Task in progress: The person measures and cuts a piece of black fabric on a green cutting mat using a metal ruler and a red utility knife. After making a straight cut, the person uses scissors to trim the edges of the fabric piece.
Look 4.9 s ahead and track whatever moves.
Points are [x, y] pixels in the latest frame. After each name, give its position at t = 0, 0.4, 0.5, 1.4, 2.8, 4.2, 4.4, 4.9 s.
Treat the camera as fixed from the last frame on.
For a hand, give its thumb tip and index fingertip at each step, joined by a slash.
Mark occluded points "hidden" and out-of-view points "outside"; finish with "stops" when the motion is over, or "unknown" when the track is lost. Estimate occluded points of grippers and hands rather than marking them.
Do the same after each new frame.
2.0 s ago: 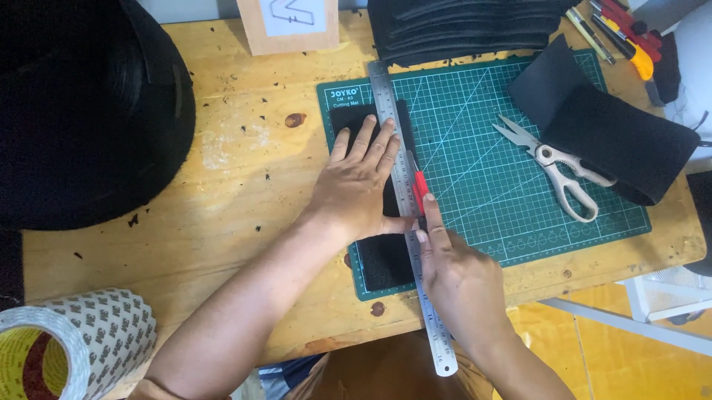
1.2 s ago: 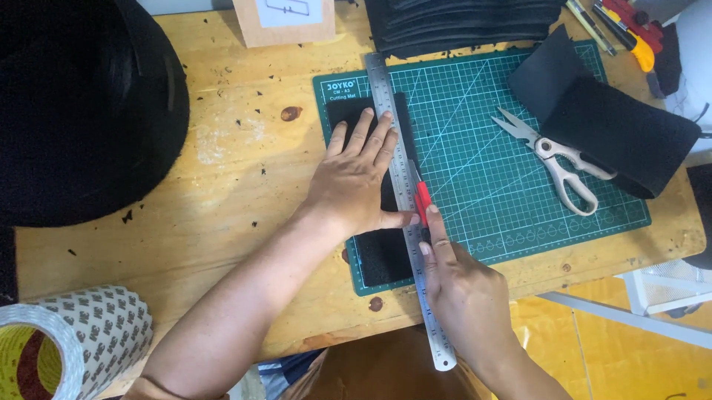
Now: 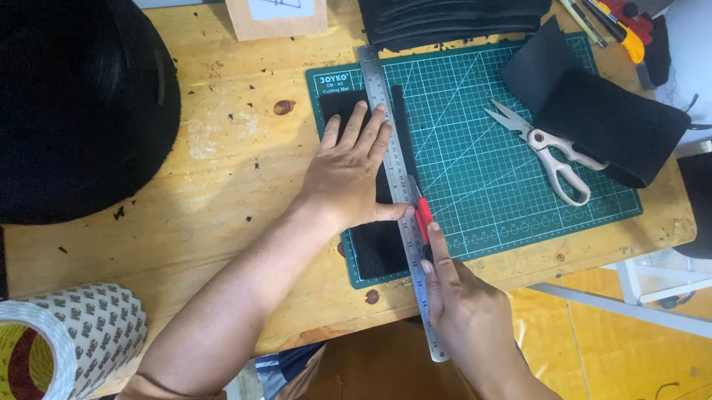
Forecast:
red utility knife: [424, 219] [427, 227] [426, 229] [429, 238] stops
left hand: [414, 214]/[389, 123] [413, 213]/[389, 122] [412, 213]/[388, 121] [413, 214]/[388, 122] [406, 218]/[389, 123] [408, 230]/[374, 210] [416, 230]/[392, 182] [416, 223]/[401, 169]
right hand: [426, 269]/[435, 228] [429, 279]/[438, 238] [430, 284]/[439, 241] [434, 291]/[445, 249] [418, 256]/[455, 251] stops

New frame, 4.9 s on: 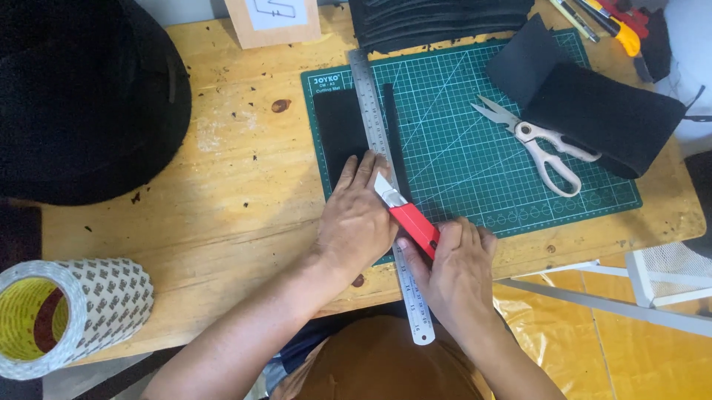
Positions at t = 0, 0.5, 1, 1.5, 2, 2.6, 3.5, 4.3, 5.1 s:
red utility knife: [417, 227] [426, 231] [429, 248] [426, 247] [426, 247] [425, 247] [466, 250] [415, 207] [407, 196]
left hand: [402, 212]/[388, 161] [407, 211]/[392, 167] [401, 217]/[389, 165] [398, 225]/[396, 189] [407, 239]/[387, 199] [408, 251]/[388, 180] [413, 259]/[396, 192] [411, 263]/[396, 198] [408, 263]/[396, 193]
right hand: [403, 243]/[436, 238] [416, 245]/[442, 244] [413, 261]/[445, 262] [413, 261]/[442, 256] [412, 261]/[442, 255] [412, 261]/[442, 255] [461, 270]/[464, 251] [415, 241]/[421, 193] [407, 230]/[413, 184]

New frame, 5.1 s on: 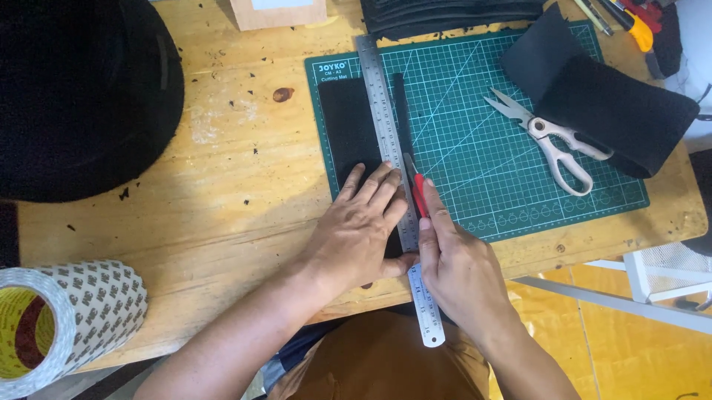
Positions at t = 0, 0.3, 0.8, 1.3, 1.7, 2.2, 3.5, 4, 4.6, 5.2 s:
red utility knife: [421, 196] [421, 195] [420, 201] [419, 206] [419, 212] [421, 221] [423, 238] [425, 248] [428, 256] [433, 272]
right hand: [420, 231]/[427, 183] [421, 229]/[428, 181] [421, 237]/[423, 190] [416, 242]/[422, 197] [419, 251]/[424, 205] [422, 257]/[427, 212] [424, 282]/[429, 233] [428, 292]/[432, 245] [426, 301]/[435, 255] [433, 320]/[439, 274]

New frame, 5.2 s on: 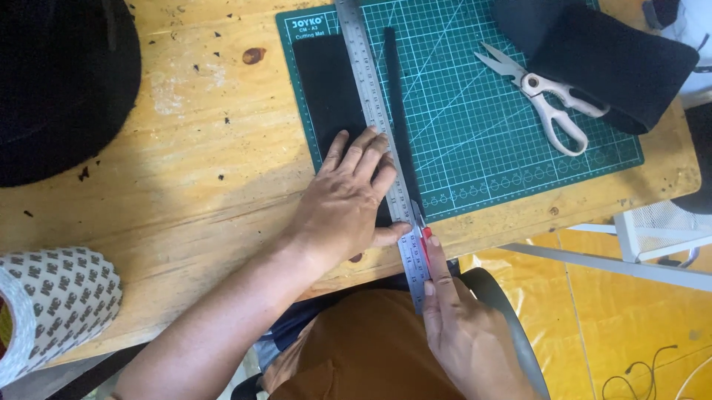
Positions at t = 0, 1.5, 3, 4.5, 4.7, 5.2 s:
red utility knife: [426, 243] [565, 144] [596, 133] stops
thin black fabric strip: [400, 127] [400, 127] [424, 91] [467, 153] [488, 221] [503, 277]
left hand: [413, 233]/[391, 164] [417, 227]/[394, 161] [336, 86]/[305, 54] [335, 85]/[303, 40] [343, 92]/[306, 39] [339, 79]/[321, 55]
right hand: [428, 292]/[433, 245] [520, 165]/[538, 125] [440, 114]/[445, 108] [478, 172]/[475, 156] [502, 236]/[502, 231] [506, 237]/[501, 215]

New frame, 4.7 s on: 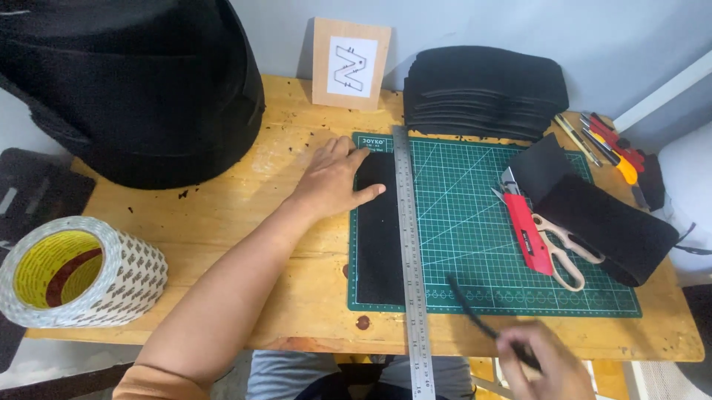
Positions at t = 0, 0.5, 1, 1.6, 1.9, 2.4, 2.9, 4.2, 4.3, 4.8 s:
metal ruler: [411, 258] [411, 258] [424, 260] [463, 251] stops
rectangular black fabric piece: [382, 227] [382, 227] [386, 215] [389, 213] [388, 226] [390, 231] [363, 230] [362, 241] [361, 242] [361, 248]
thin black fabric strip: [487, 330] [494, 381] hidden hidden hidden hidden hidden hidden hidden hidden
pale pink-handled scissors: [537, 223] [537, 223] [537, 223] [537, 223] [537, 223] [537, 223] [537, 223] [555, 178] [548, 174] [460, 201]
left hand: [385, 188]/[367, 149] [383, 179]/[375, 161] [365, 160]/[361, 133] [380, 158]/[375, 131] [374, 161]/[375, 151] [381, 161]/[380, 151] [369, 159]/[371, 154] [367, 166]/[366, 159] [366, 166]/[364, 156] [390, 174]/[389, 161]
right hand: [500, 348]/[500, 344] [500, 338]/[498, 319] [409, 243]/[418, 220] [419, 199]/[433, 158] [409, 205]/[408, 191] [423, 199]/[418, 198] [542, 194]/[532, 198] [558, 155]/[560, 144] [553, 153]/[546, 151] [449, 206]/[444, 178]

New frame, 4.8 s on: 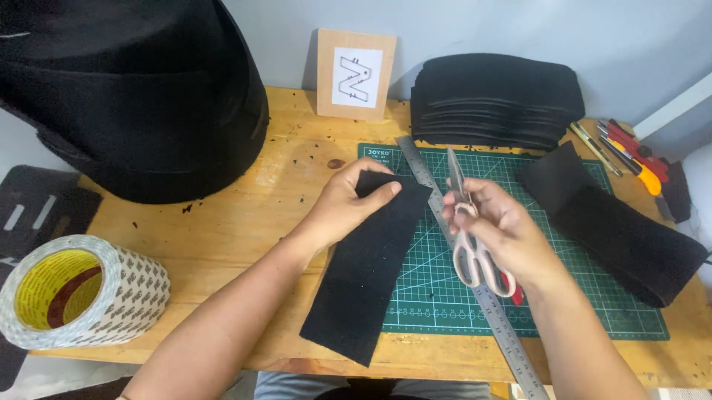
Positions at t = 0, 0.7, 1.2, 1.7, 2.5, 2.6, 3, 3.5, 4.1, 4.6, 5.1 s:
rectangular black fabric piece: [365, 267] [366, 264] [373, 261] [378, 261] [376, 256] [377, 256] [377, 256] [375, 265] stops
pale pink-handled scissors: [468, 218] [471, 221] [475, 187] [457, 190] [436, 205] [435, 204] [427, 205] [426, 206] stops
left hand: [395, 189]/[394, 175] [384, 183]/[380, 172] [397, 183]/[395, 157] [392, 180]/[385, 173] [396, 182]/[396, 167] [395, 181]/[396, 167] [396, 182]/[392, 171] [396, 188]/[394, 185] [394, 196]/[400, 184] stops
right hand: [457, 222]/[452, 193] [461, 210]/[453, 207] [463, 223]/[470, 158] [485, 214]/[449, 182] [435, 243]/[430, 200] [434, 243]/[430, 198] [427, 242]/[426, 190] [427, 242]/[426, 193] [424, 247]/[424, 192] [421, 248]/[419, 195] [420, 249]/[418, 196]

